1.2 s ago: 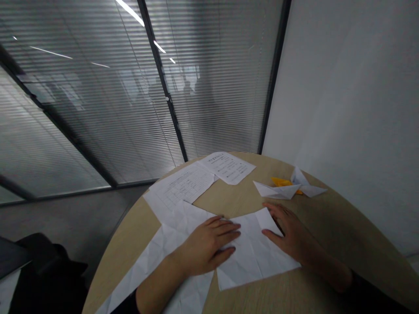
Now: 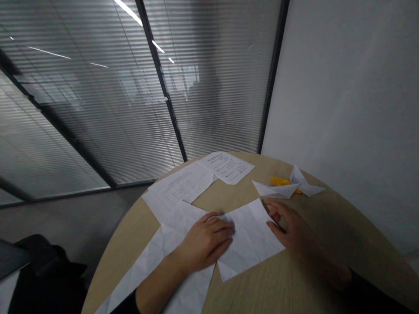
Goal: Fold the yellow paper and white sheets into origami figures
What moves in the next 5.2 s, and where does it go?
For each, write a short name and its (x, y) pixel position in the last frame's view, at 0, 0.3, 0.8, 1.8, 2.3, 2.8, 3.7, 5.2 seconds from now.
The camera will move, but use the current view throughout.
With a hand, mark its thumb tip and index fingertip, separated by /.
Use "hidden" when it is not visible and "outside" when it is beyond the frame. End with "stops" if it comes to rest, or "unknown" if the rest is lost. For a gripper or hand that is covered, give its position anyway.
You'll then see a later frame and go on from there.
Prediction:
creased white origami paper: (246, 239) (242, 241) (243, 267) (260, 238) (239, 241) (244, 237) (250, 251) (242, 247)
left hand: (230, 242)/(237, 238) (229, 233)/(234, 222) (233, 233)/(235, 216) (218, 221)/(224, 219) (215, 221)/(223, 215) (221, 225)/(227, 217) (236, 248)/(247, 236) (235, 252)/(243, 230)
right hand: (271, 220)/(264, 203) (268, 219)/(265, 215) (260, 231)/(257, 234) (291, 223)/(283, 223) (264, 250)/(252, 255) (271, 233)/(260, 220) (262, 237)/(257, 211) (245, 258)/(235, 219)

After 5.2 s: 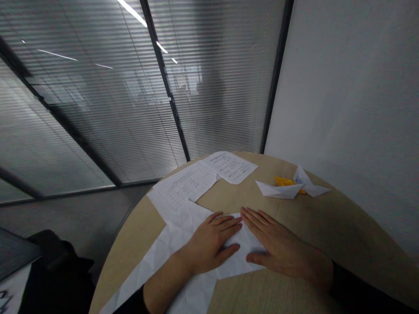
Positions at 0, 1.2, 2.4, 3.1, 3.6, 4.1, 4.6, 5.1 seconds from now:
creased white origami paper: (245, 246) (240, 233) (244, 237) (245, 236) (245, 237) (243, 234) (245, 234) (247, 233)
left hand: (238, 250)/(246, 228) (227, 225)/(219, 202) (241, 270)/(246, 234) (239, 253)/(242, 245) (230, 232)/(237, 226) (227, 236)/(242, 233) (230, 239)/(242, 234) (231, 233)/(236, 232)
right hand: (248, 257)/(238, 217) (262, 235)/(252, 225) (260, 262)/(246, 225) (267, 254)/(258, 241) (273, 232)/(259, 224) (267, 250)/(247, 231) (272, 249)/(258, 220) (272, 250)/(260, 230)

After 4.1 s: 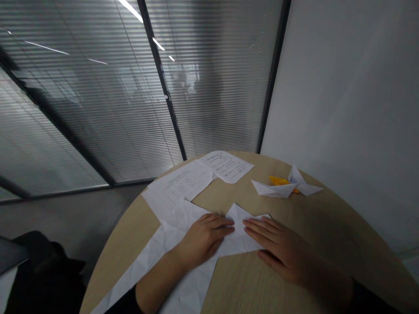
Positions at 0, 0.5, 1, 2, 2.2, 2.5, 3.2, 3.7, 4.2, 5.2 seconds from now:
creased white origami paper: (238, 234) (240, 233) (242, 233) (239, 244) (237, 247) (246, 252) (251, 250) (253, 257) (256, 245) (247, 230)
left hand: (223, 236)/(237, 233) (225, 239)/(237, 234) (226, 232)/(231, 232) (231, 241)/(240, 237) (234, 249)/(241, 237) (241, 273)/(247, 241) (239, 264)/(237, 232) (236, 272)/(229, 243) (235, 244)/(228, 244) (226, 235)/(232, 228)
right hand: (261, 249)/(242, 231) (267, 248)/(253, 219) (267, 249)/(255, 229) (263, 259)/(246, 242) (264, 276)/(246, 254) (264, 239)/(254, 227) (266, 241)/(261, 209) (270, 245)/(263, 231) (273, 228)/(273, 231) (272, 233)/(264, 227)

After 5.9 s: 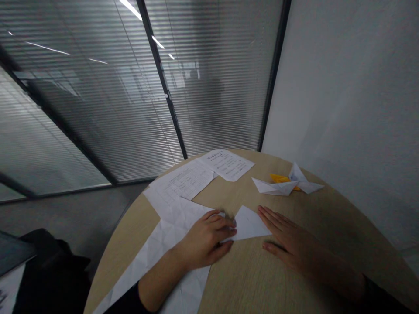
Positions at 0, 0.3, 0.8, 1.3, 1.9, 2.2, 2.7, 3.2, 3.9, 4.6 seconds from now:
creased white origami paper: (246, 225) (247, 223) (245, 221) (245, 221) (243, 218) stops
left hand: (231, 243)/(239, 237) (231, 241)/(238, 237) (230, 237)/(235, 236) (225, 236)/(230, 237) (223, 230)/(228, 229) (218, 225)/(221, 224) (217, 219)/(220, 220) (220, 222)/(220, 219) (220, 224)/(220, 215) (220, 223)/(221, 221)
right hand: (266, 242)/(255, 213) (268, 234)/(255, 212) (271, 226)/(259, 219) (273, 224)/(262, 221) (266, 223)/(257, 221) (267, 224)/(260, 224) (269, 225)/(261, 224) (273, 222)/(267, 225) (272, 223)/(266, 226) (270, 225)/(265, 227)

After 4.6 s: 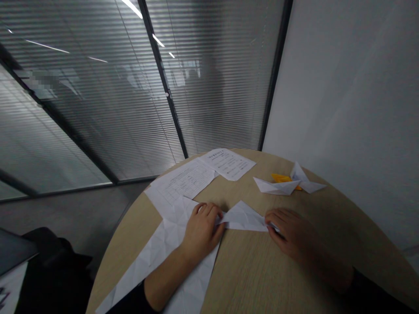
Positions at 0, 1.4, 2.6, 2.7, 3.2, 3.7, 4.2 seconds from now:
creased white origami paper: (243, 218) (242, 217) (242, 229) (241, 228) (243, 229) (244, 238) (242, 236)
left hand: (221, 222)/(222, 220) (222, 220)/(222, 222) (227, 217)/(224, 220) (226, 216)/(223, 217) (223, 224)/(227, 223) (231, 239)/(236, 230) (234, 234)/(236, 239)
right hand: (272, 225)/(266, 227) (265, 224)/(259, 220) (253, 215)/(250, 216) (254, 214)/(253, 216) (261, 220)/(254, 219) (252, 232)/(242, 237) (250, 234)/(237, 237)

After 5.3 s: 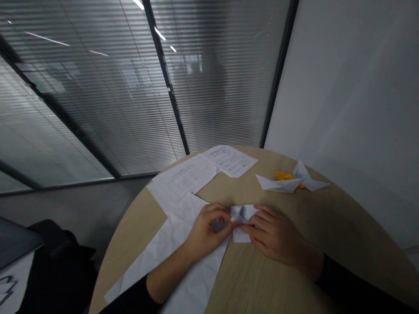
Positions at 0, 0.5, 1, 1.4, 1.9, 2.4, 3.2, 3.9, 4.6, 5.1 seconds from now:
creased white origami paper: (243, 224) (241, 229) (248, 230) (245, 222) (245, 230) (245, 240) (238, 235) (240, 236) (244, 233) (248, 235)
left hand: (236, 222)/(232, 225) (237, 232)/(241, 231) (242, 243)/(244, 220) (235, 223)/(239, 221) (234, 217)/(232, 214) (245, 235)/(236, 227) (228, 218)/(229, 221) (238, 230)/(239, 230) (239, 241)/(243, 227) (237, 232)/(244, 228)
right hand: (250, 230)/(239, 230) (250, 226)/(244, 229) (258, 216)/(252, 218) (256, 226)/(253, 224) (257, 215)/(250, 210) (247, 228)/(240, 224) (249, 229)/(233, 223) (253, 230)/(239, 226) (253, 232)/(244, 219) (254, 219)/(247, 212)

